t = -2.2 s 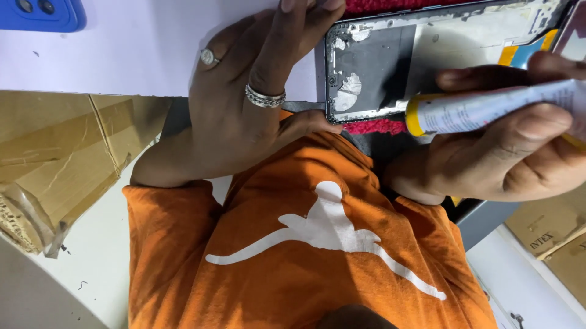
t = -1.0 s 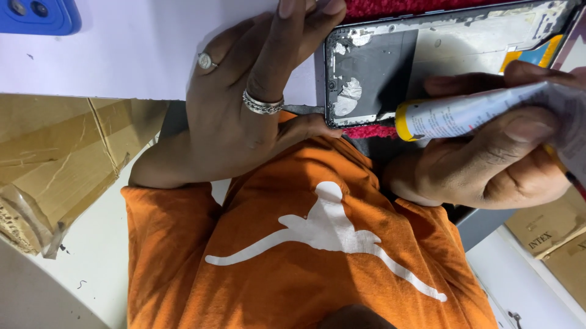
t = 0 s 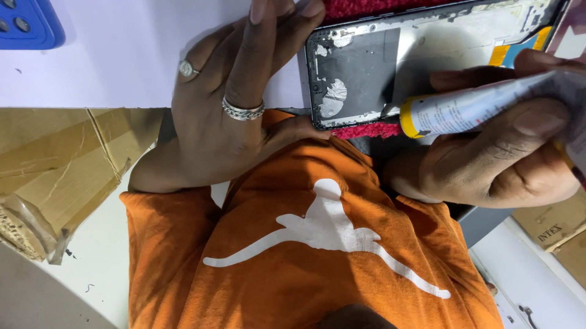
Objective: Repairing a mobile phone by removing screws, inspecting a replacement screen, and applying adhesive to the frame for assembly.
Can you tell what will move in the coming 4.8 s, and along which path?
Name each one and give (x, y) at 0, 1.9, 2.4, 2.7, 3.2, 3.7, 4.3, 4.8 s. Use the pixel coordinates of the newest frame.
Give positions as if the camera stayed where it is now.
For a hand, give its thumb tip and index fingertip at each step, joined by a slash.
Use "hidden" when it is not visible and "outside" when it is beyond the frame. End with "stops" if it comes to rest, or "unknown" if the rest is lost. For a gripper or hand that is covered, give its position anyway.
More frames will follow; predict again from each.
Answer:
yellow and white glue tube: (492, 104) (534, 94) (549, 94) (553, 93) (568, 94) (579, 92) outside (578, 92)
left hand: (333, 138)/(265, 5) (297, 89)/outside outside (293, 93)/outside (325, 136)/(240, 12) (323, 136)/(242, 13) stops
right hand: (565, 115)/(535, 75) outside/(565, 49) outside outside outside outside outside outside

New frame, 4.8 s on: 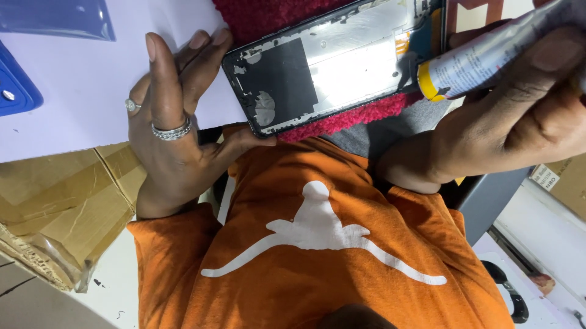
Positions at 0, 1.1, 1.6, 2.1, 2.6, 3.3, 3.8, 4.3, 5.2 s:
yellow and white glue tube: (499, 52) (521, 63) (369, 86) (326, 58) (320, 60) (314, 59) (303, 56) (298, 49) (309, 42)
left hand: (278, 139)/(151, 46) (281, 143)/(151, 39) (303, 137)/(175, 35) (297, 126)/(228, 30) (298, 119)/(220, 33) (298, 120)/(229, 27) (297, 123)/(217, 28) (296, 123)/(203, 31) (295, 134)/(183, 34)
right hand: (572, 49)/(562, 36) (562, 93)/(538, 72) (382, 96)/(420, 57) (326, 67)/(379, 41) (316, 74)/(363, 49) (313, 72)/(347, 41) (299, 69)/(336, 38) (295, 59)/(332, 31) (312, 47)/(341, 27)

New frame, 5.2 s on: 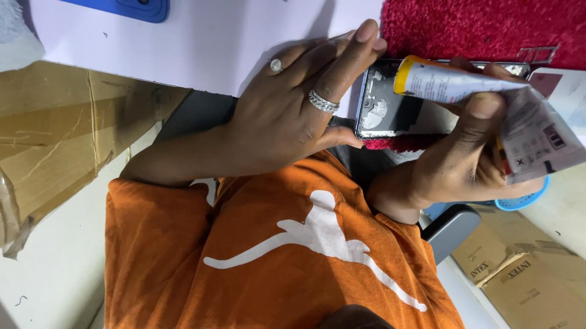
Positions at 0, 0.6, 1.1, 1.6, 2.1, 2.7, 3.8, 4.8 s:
yellow and white glue tube: (476, 88) (482, 83) (489, 83) (483, 81) (486, 82) (486, 83) (492, 96) (404, 142)
left hand: (354, 147)/(367, 39) (359, 153)/(354, 35) (364, 151)/(353, 33) (361, 151)/(354, 34) (366, 153)/(354, 27) (362, 154)/(355, 30) (360, 154)/(355, 28) (374, 138)/(359, 29)
right hand: (495, 94)/(498, 87) (503, 92)/(495, 115) (503, 97)/(538, 99) (496, 92)/(522, 88) (504, 92)/(517, 92) (499, 95)/(539, 105) (508, 112)/(543, 120) (412, 164)/(422, 159)

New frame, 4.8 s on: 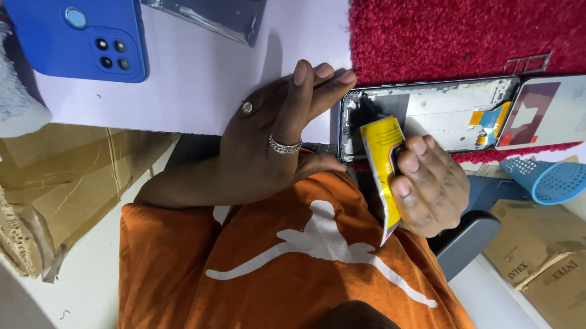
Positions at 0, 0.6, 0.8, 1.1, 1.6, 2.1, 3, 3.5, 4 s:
yellow and white glue tube: (385, 164) (384, 161) (385, 162) (384, 161) (384, 161) (389, 160) (395, 160) (398, 162) (400, 160)
right hand: (396, 185)/(400, 184) (395, 183)/(401, 180) (396, 182)/(403, 180) (396, 174)/(404, 180) (394, 175)/(402, 179) (401, 178)/(409, 177) (399, 184)/(413, 177) (402, 189)/(417, 178) (404, 184)/(419, 175)

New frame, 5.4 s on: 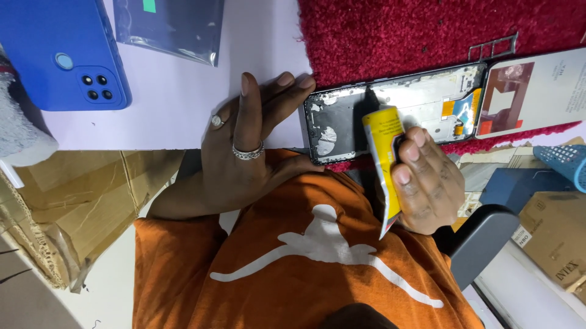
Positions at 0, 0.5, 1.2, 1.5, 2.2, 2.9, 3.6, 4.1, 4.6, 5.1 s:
yellow and white glue tube: (384, 157) (378, 158) (383, 156) (377, 157) (389, 156) (573, 164) (477, 174) (416, 161) (396, 160) (392, 157)
left hand: (329, 164)/(254, 83) (325, 161)/(254, 87) (323, 161)/(253, 87) (325, 162)/(251, 85) (325, 164)/(251, 87) (327, 174)/(253, 88) (335, 174)/(267, 91) (332, 166)/(268, 87) (329, 162)/(266, 91) (329, 165)/(265, 92)
right hand: (391, 174)/(399, 171) (387, 173)/(394, 171) (393, 173)/(397, 171) (391, 170)/(394, 171) (400, 176)/(405, 170) outside (464, 190)/(512, 178) (403, 176)/(439, 163) (393, 176)/(411, 164) (401, 155)/(405, 160)

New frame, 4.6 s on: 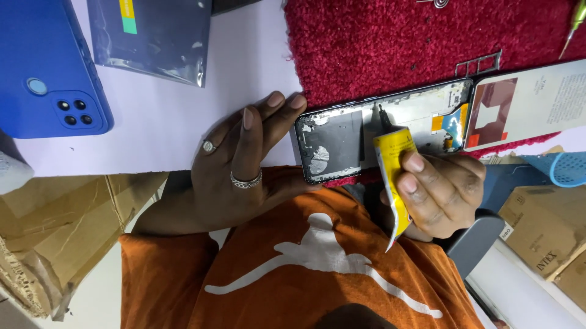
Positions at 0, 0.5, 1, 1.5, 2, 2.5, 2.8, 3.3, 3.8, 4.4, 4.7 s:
yellow and white glue tube: (392, 174) (388, 172) (384, 170) (387, 169) (392, 169) (390, 169) (393, 168) (396, 168) (403, 167) stops
right hand: (388, 189)/(408, 179) (396, 169)/(402, 176) (395, 165)/(397, 173) (396, 163)/(400, 172) (402, 169)/(407, 171) (400, 155)/(406, 172) (402, 154)/(409, 170) (404, 152)/(413, 168) (409, 149)/(418, 167) (408, 148)/(419, 166) (408, 152)/(424, 165)

